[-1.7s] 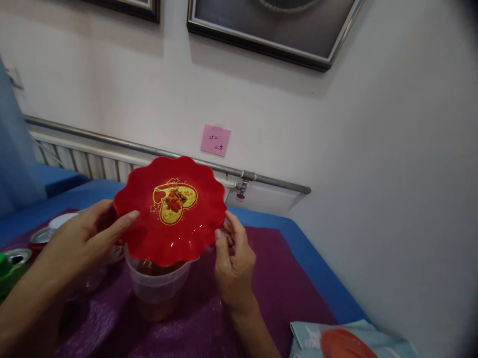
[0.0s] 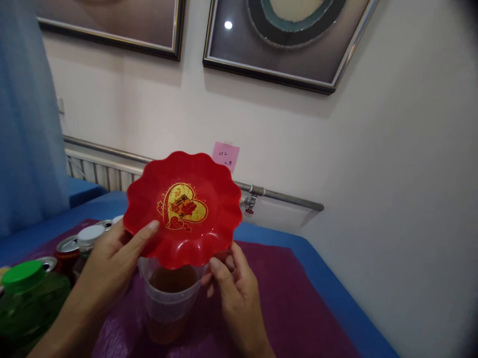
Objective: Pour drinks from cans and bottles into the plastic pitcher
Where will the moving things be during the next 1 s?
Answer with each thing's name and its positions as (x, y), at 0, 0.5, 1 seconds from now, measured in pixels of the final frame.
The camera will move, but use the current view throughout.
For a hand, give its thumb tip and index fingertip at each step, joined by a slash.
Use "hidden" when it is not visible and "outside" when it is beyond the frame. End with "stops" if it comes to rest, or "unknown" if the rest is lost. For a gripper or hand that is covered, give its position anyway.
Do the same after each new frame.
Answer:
left hand: (159, 220)/(157, 210) (171, 223)/(167, 215) (167, 220)/(166, 210)
right hand: (214, 255)/(212, 239) (221, 250)/(216, 245) (222, 249)/(220, 237)

